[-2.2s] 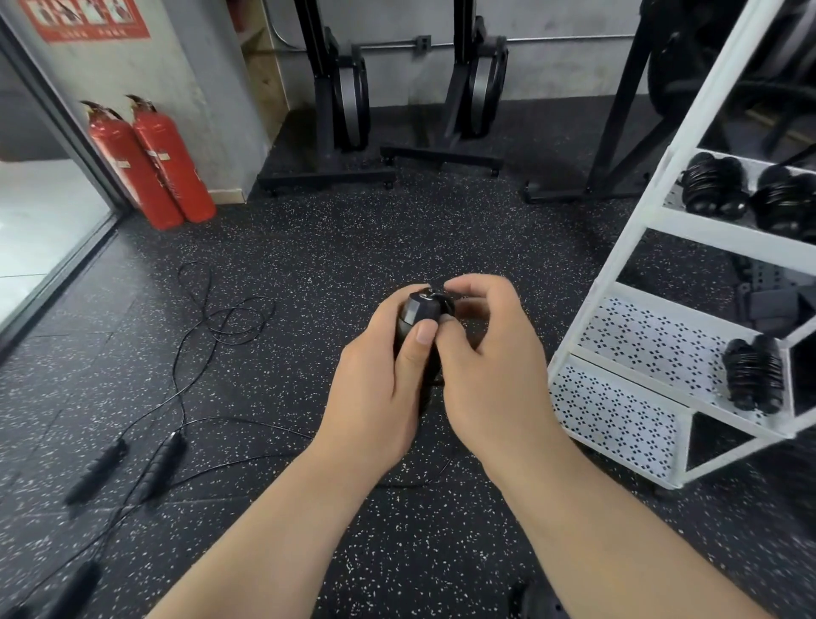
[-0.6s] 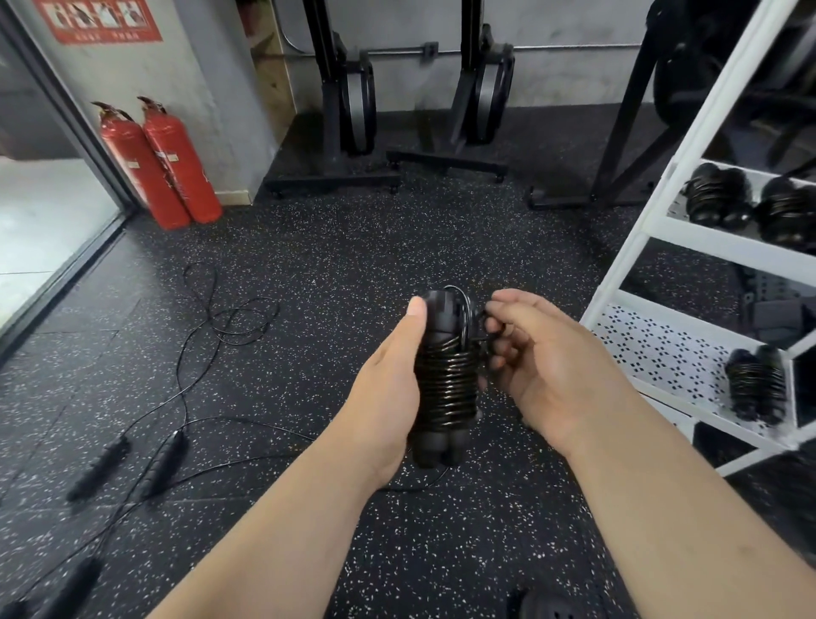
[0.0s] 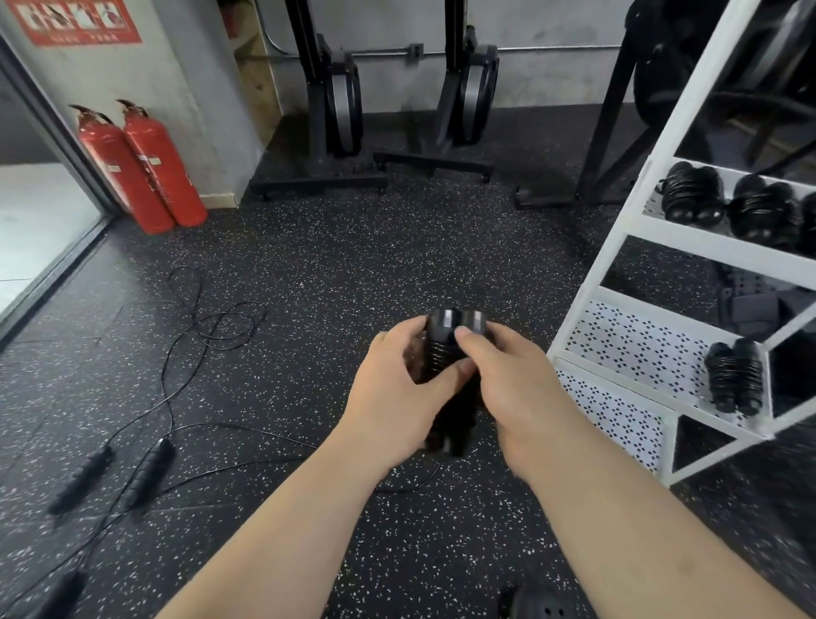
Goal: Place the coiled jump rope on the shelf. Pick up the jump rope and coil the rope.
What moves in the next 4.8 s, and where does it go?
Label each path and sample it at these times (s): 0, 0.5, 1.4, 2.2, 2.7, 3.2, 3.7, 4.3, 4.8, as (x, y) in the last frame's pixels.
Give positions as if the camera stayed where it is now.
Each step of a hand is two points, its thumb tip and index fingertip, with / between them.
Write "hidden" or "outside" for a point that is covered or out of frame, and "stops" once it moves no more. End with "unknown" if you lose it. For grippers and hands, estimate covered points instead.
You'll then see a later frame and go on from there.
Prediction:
coiled black jump rope: (454, 376) (537, 380) (675, 364) (677, 360) (697, 356) (698, 363) (698, 363) hidden hidden
left hand: (472, 358)/(445, 313) (546, 364)/(536, 386) (694, 365)/(673, 371) (686, 359)/(663, 365) (686, 384)/(681, 382) (662, 358)/(644, 337) (467, 418)/(465, 392) (238, 493)/(242, 465) (149, 565)/(145, 540)
right hand: (461, 326)/(451, 319) (574, 320)/(547, 327) (766, 393)/(751, 415) (754, 390)/(716, 389) (749, 384)/(718, 384) (708, 359)/(672, 372) (511, 358)/(501, 363) (315, 445)/(307, 448) (220, 530)/(211, 531)

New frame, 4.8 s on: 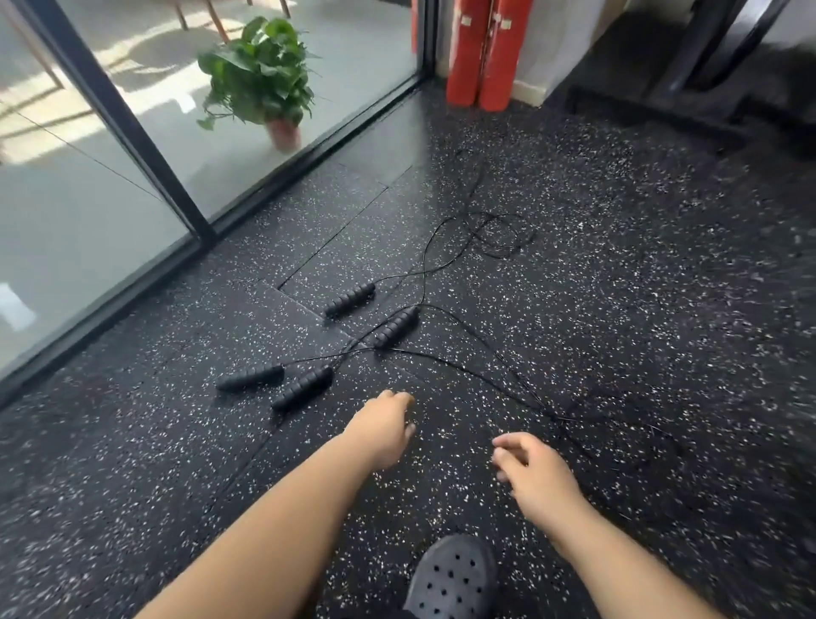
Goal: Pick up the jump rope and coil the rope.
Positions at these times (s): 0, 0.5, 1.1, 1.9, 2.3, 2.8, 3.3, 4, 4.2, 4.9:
black jump rope with ribbed foam handles: (278, 385) (278, 385) (278, 385) (286, 398) (315, 389) (424, 353) (803, 366) outside outside outside
left hand: (412, 422)/(408, 396) (345, 401)/(334, 379) (286, 390)/(286, 378) (303, 413)/(289, 389) (332, 409)/(311, 387) (432, 384)/(422, 351) (796, 429)/outside outside outside outside
right hand: (499, 448)/(490, 443) (432, 421)/(426, 418) (413, 425)/(407, 422) (413, 426)/(407, 424) (436, 429)/(430, 427) (488, 405)/(484, 401) outside/(811, 311) outside outside outside

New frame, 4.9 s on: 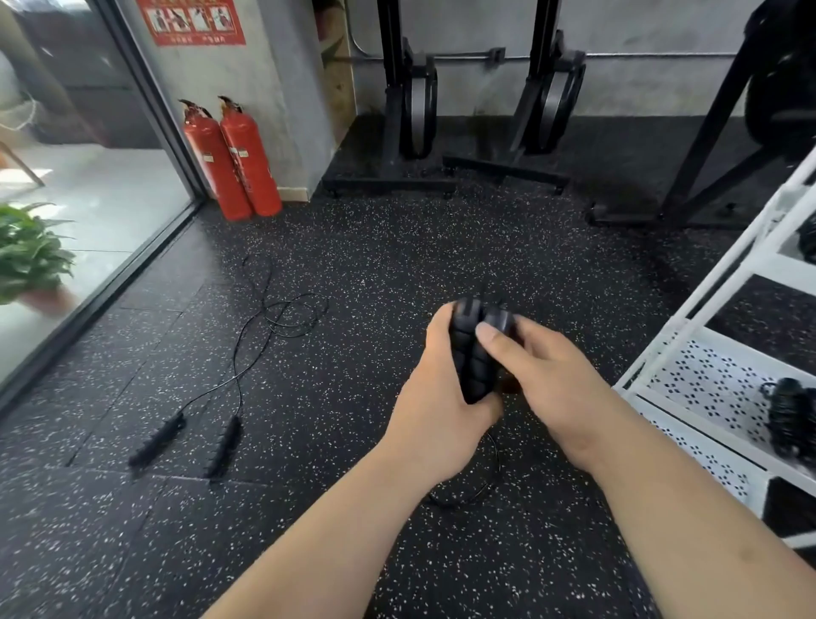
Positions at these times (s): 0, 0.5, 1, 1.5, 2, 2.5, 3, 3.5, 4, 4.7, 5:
black jump rope with ribbed foam handles: (478, 357) (465, 370) (427, 375) (427, 362) (391, 362) (340, 337) (414, 361) (413, 362) (336, 330) (369, 339) (397, 348)
left hand: (496, 393)/(470, 301) (467, 401)/(442, 360) (420, 393)/(429, 354) (428, 376)/(418, 357) (441, 361)/(425, 343) (384, 324)/(381, 308) (454, 352)/(463, 331) (448, 351)/(463, 328) (369, 310)/(378, 295) (403, 323)/(416, 304) (429, 334)/(439, 317)
right hand: (482, 329)/(468, 326) (467, 327)/(456, 359) (486, 365)/(459, 348) (485, 346)/(473, 358) (491, 348)/(500, 383) (482, 367)/(489, 401) (464, 365)/(474, 393) (470, 357)/(463, 376) (487, 347)/(484, 377) (488, 343)/(484, 376) (475, 357)/(475, 386)

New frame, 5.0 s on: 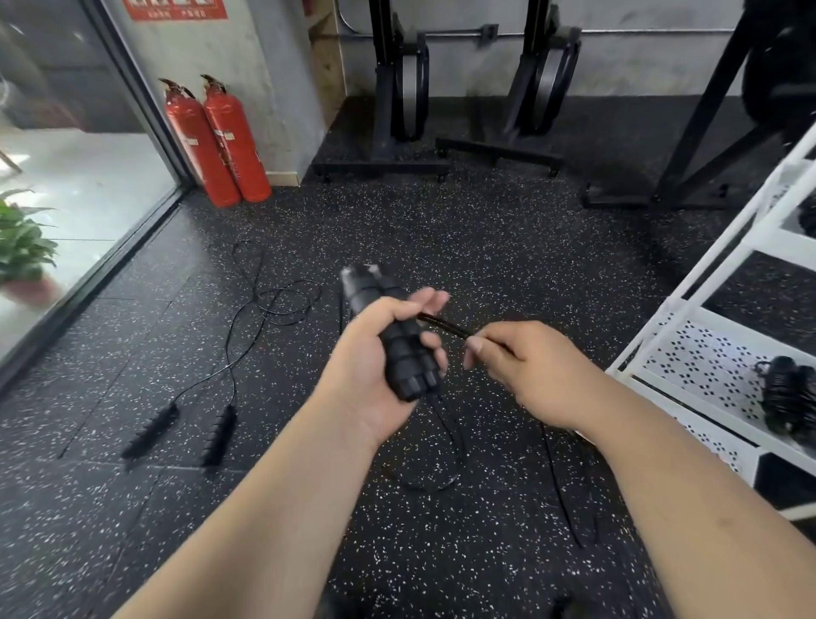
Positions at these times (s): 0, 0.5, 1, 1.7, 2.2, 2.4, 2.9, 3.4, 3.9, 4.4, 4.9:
black jump rope with ribbed foam handles: (391, 332) (429, 352) (432, 357) (413, 350) (428, 351) (439, 350) (413, 345) (378, 343) (374, 351) (406, 349) (478, 375)
left hand: (424, 316)/(434, 299) (468, 341)/(482, 323) (466, 344)/(475, 326) (436, 364)/(427, 349) (435, 365)/(426, 330) (471, 371)/(447, 356) (433, 284)/(449, 318) (405, 309)/(401, 316) (400, 323)/(395, 334) (399, 290)/(451, 329) (481, 415)/(466, 325)
right hand: (472, 339)/(473, 369) (472, 340)/(475, 363) (469, 347)/(473, 369) (510, 324)/(505, 345) (497, 325)/(485, 266) (498, 315)/(473, 305) (483, 302)/(463, 317) (427, 349)/(418, 338) (404, 371)/(404, 343) (416, 362)/(414, 344) (475, 351)/(481, 381)

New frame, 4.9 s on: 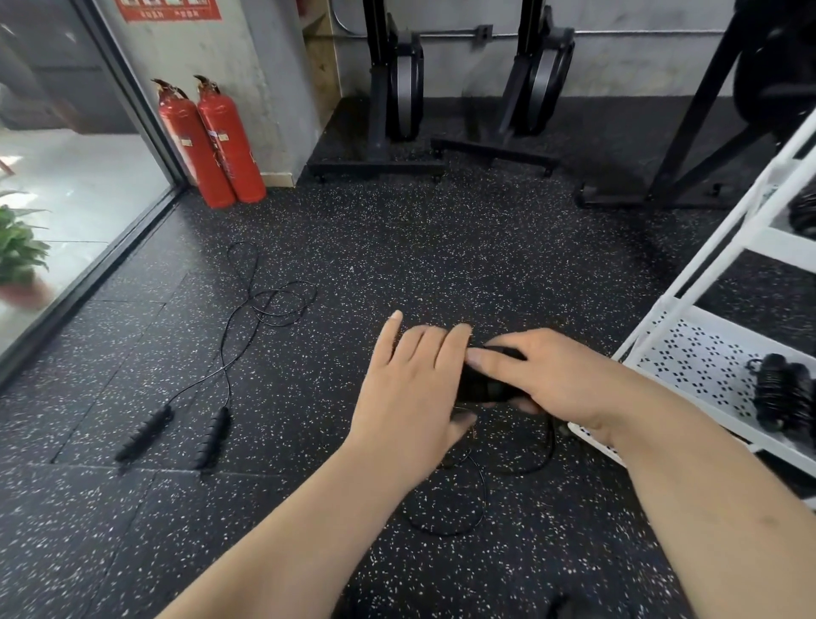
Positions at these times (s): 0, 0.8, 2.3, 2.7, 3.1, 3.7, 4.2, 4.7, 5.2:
black jump rope with ribbed foam handles: (472, 375) (470, 373) (457, 373) (451, 367) (413, 355) (465, 414) (479, 402) (389, 349) (466, 422)
left hand: (476, 415)/(460, 325) (485, 395)/(447, 358) (474, 401)/(441, 367) (454, 390)/(435, 357) (406, 373)/(392, 348) (450, 424)/(447, 392) (470, 425)/(466, 382) (390, 369)/(364, 330) (457, 434)/(453, 381)
right hand: (468, 351)/(475, 381) (470, 307)/(484, 365) (464, 321)/(465, 354) (459, 326)/(465, 350) (446, 367)/(456, 393) (470, 352)/(466, 351) (474, 335)/(493, 367) (429, 397)/(444, 423) (478, 383)/(487, 371)

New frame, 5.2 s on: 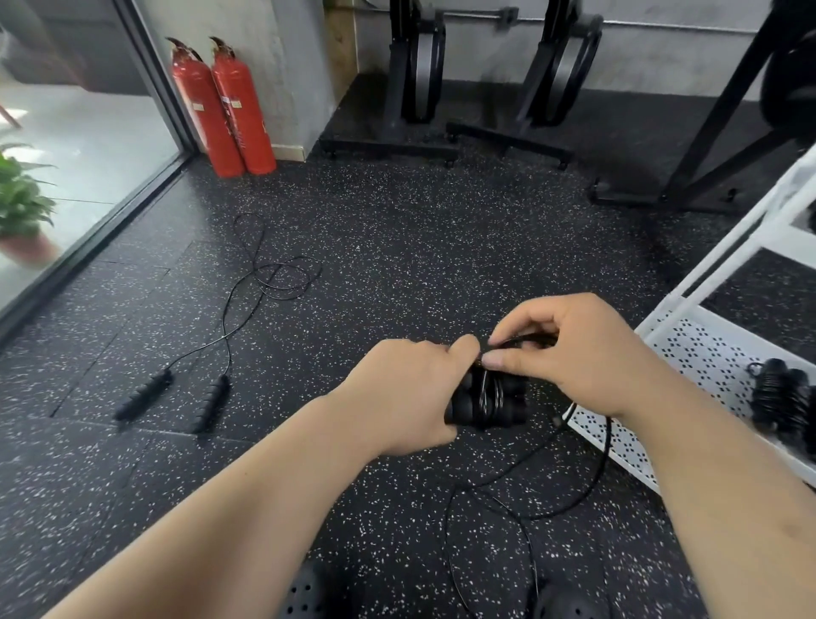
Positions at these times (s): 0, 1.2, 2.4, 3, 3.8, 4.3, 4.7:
black jump rope with ribbed foam handles: (469, 397) (445, 395) (442, 321) (419, 307) (479, 397) (501, 352) (428, 309)
left hand: (459, 409)/(459, 357) (428, 409)/(427, 359) (446, 366)/(431, 300) (419, 338)/(394, 315) (454, 411)/(460, 374) (472, 397)/(481, 341) (426, 344)/(400, 304)
right hand: (485, 359)/(495, 348) (453, 382)/(451, 384) (450, 322)/(444, 345) (459, 339)/(450, 359) (482, 364)/(500, 349) (495, 308)/(491, 335) (453, 346)/(444, 385)

